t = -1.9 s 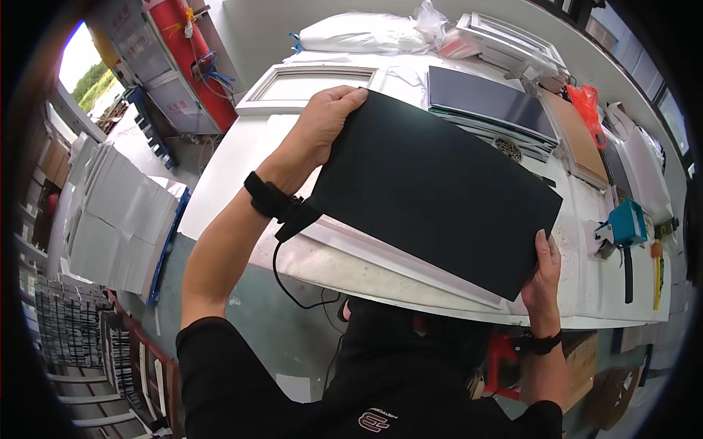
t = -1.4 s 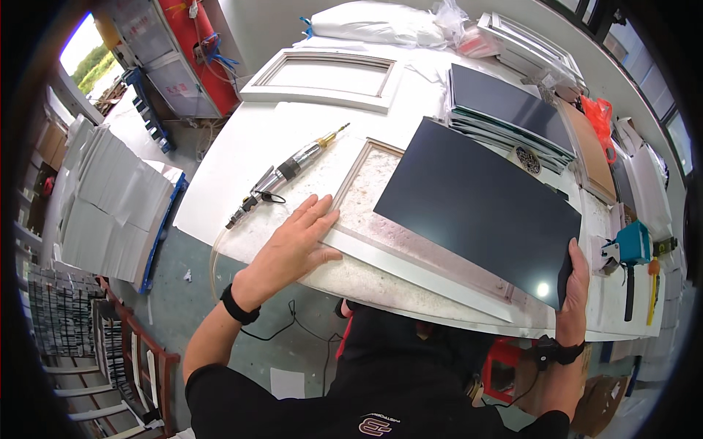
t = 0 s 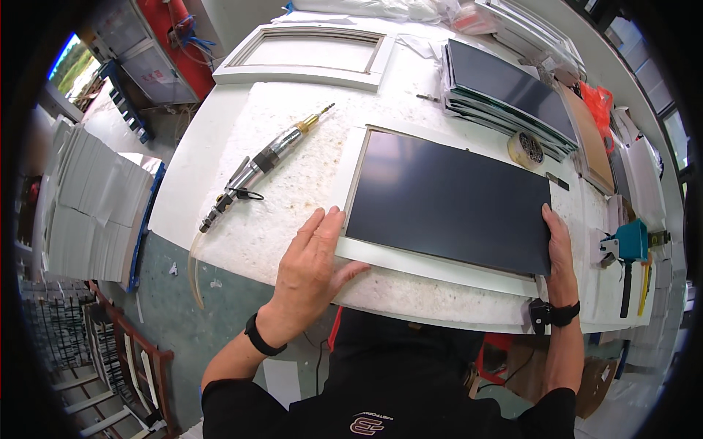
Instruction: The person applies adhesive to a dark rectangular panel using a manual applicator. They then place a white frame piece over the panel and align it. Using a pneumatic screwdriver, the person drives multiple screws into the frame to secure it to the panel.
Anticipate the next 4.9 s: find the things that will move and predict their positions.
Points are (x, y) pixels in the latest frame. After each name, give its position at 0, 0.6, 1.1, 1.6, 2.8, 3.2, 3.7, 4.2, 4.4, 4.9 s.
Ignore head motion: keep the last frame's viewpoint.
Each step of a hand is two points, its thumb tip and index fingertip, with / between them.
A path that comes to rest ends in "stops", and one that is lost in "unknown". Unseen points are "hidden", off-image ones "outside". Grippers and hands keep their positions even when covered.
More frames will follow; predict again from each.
teal glue roller applicator: (631, 241) (631, 241) (631, 241) (631, 241) (631, 241) (613, 215) (615, 220) (650, 220) (646, 245) (578, 193)
left hand: (357, 266)/(341, 212) (358, 264)/(339, 209) (360, 264)/(344, 213) (355, 264)/(356, 222) (471, 235)/(491, 173) (583, 248)/(585, 202) (583, 246)/(584, 214) (583, 253)/(586, 226) (556, 308)/(569, 283) (335, 231)/(338, 196)
right hand: (546, 204)/(533, 206) (543, 205)/(530, 209) (545, 206)/(531, 210) (530, 207)/(541, 229) (594, 284)/(605, 273) (609, 261)/(612, 264) (611, 263)/(609, 272) (642, 271)/(638, 272) (634, 281)/(643, 268) (589, 229)/(595, 217)

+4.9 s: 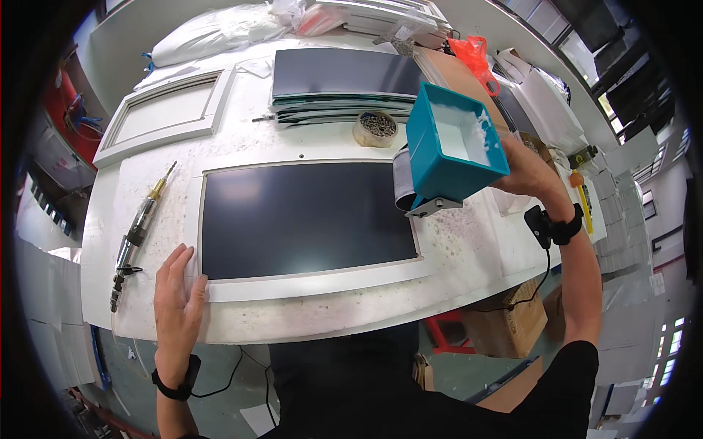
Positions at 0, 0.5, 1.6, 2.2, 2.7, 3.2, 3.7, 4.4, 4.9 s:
teal glue roller applicator: (453, 148) (436, 149) (283, 147) (258, 82) (447, 175) (418, 188) (254, 199) (256, 161) (453, 152)
left hand: (198, 279)/(189, 248) (199, 274)/(189, 240) (206, 274)/(198, 243) (209, 272)/(198, 243) (200, 269)/(193, 241) (194, 270)/(188, 240) (175, 263)/(171, 233) (198, 267)/(185, 234) (194, 265)/(183, 236)
right hand: (473, 180)/(477, 165) (453, 177)/(463, 164) (313, 172)/(314, 159) (265, 128)/(272, 109) (468, 209)/(474, 188) (445, 221)/(451, 205) (296, 230)/(292, 215) (294, 200)/(301, 184) (459, 200)/(466, 184)

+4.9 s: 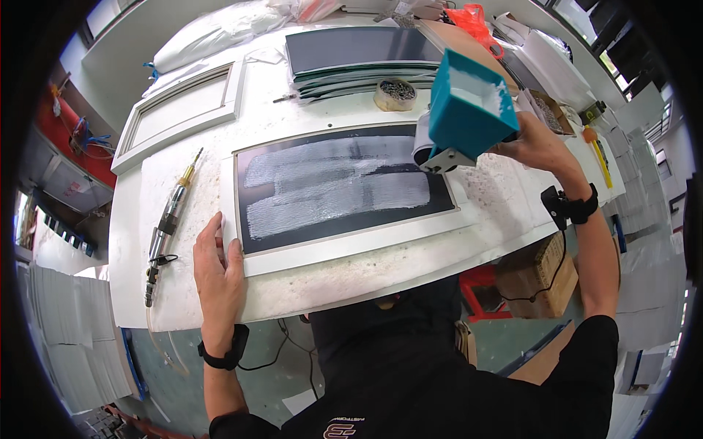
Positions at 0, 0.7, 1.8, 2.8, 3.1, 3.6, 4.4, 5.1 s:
teal glue roller applicator: (470, 108) (565, 114) (550, 121) stops
left hand: (232, 246)/(218, 218) (222, 247)/(211, 219) (228, 259)/(213, 222) (459, 84)/(451, 76) (459, 80)/(456, 70) (442, 77)/(448, 70) (475, 87)/(475, 85) (465, 88)/(466, 84)
right hand: (484, 150)/(487, 135) (565, 146)/(572, 142) (557, 145)/(571, 141) (509, 178)/(506, 180) (510, 174)/(506, 176) (516, 180)/(514, 179) (524, 191)/(522, 189) (525, 192)/(522, 190)

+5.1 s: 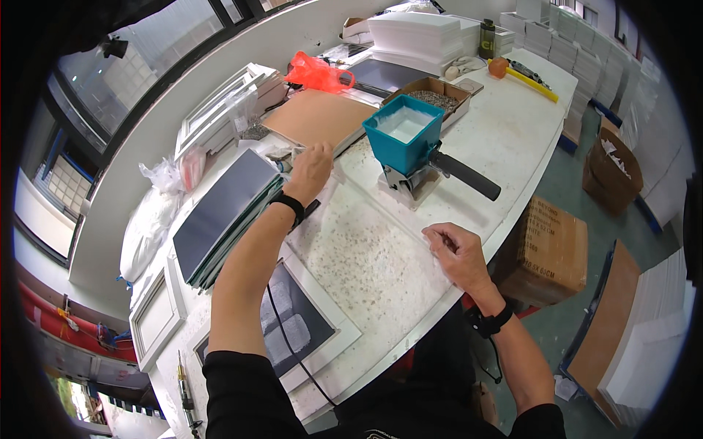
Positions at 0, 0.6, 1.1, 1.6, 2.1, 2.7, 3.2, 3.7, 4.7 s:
white and brown backing board: (319, 117) (312, 110) (310, 107) (303, 120) (348, 111) (370, 226) (368, 241) (374, 240) (331, 279)
left hand: (326, 160)/(325, 154) (319, 140)/(317, 137) (299, 138)/(293, 135) (298, 160)/(292, 156) (279, 235)/(279, 205) (414, 345)/(399, 286) (448, 296)/(440, 277) (454, 284)/(456, 249) (357, 368)/(351, 358)
right hand: (430, 236)/(429, 234) (429, 236)/(428, 234) (409, 230)/(404, 231) (311, 115)/(310, 117) (411, 155)/(424, 168) (447, 312)/(451, 305) (473, 319)/(457, 292) (482, 298)/(457, 275) (452, 265)/(454, 253)

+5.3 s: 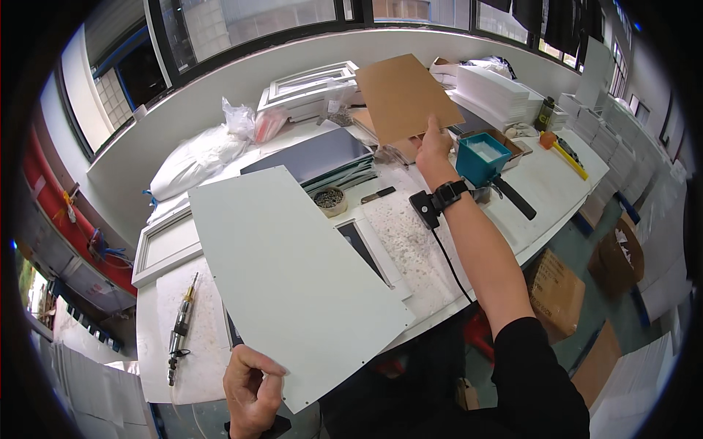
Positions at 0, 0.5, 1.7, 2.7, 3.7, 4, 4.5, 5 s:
white and brown backing board: (294, 280) (271, 258) (403, 380) (307, 309) (332, 273) (329, 273) (329, 274) (289, 282)
brown backing board: (406, 99) (403, 132) stops
left hand: (273, 369)/(270, 368) (318, 379)/(312, 372) (300, 394)/(317, 396) (208, 332)/(224, 330) (210, 349)/(211, 343) (212, 349)/(212, 343) (224, 351)/(219, 343) (241, 373)/(232, 345)
right hand: (433, 112)/(427, 114) (471, 251)/(423, 226) (530, 329)/(509, 322) (441, 234)/(435, 223) (377, 205)/(379, 192) stops

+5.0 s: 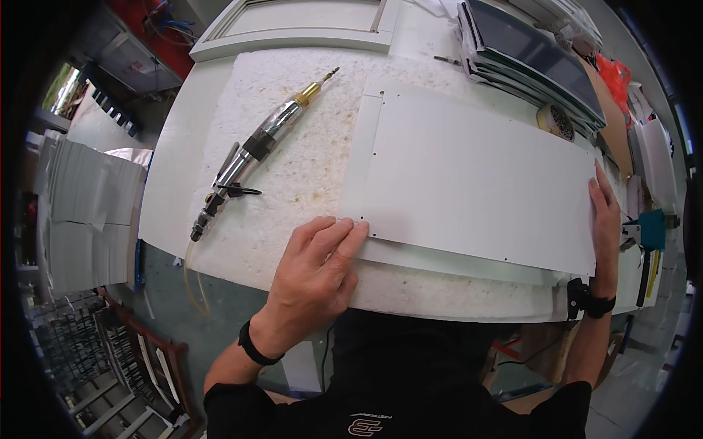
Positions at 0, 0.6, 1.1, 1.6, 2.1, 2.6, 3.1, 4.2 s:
white rectangular frame: (478, 189) (478, 189) (478, 189) (478, 189) (478, 189) (478, 189) (478, 189) (473, 226)
white and brown backing board: (489, 181) (491, 185) (492, 190) (492, 199) (506, 201) (512, 200) (518, 201) (486, 231)
left hand: (339, 264)/(363, 225) (349, 232)/(374, 200) (352, 226)/(379, 173) (337, 222)/(365, 168) (502, 234)/(525, 174) (523, 222)/(543, 158) (522, 213)/(541, 156) (523, 244)/(544, 192)
right hand: (593, 181)/(592, 164) (591, 181)/(590, 165) (577, 181)/(580, 164) (545, 197)/(565, 171) (543, 202)/(568, 175) (548, 253)/(570, 192) (544, 260)/(568, 198) (534, 311)/(560, 259)

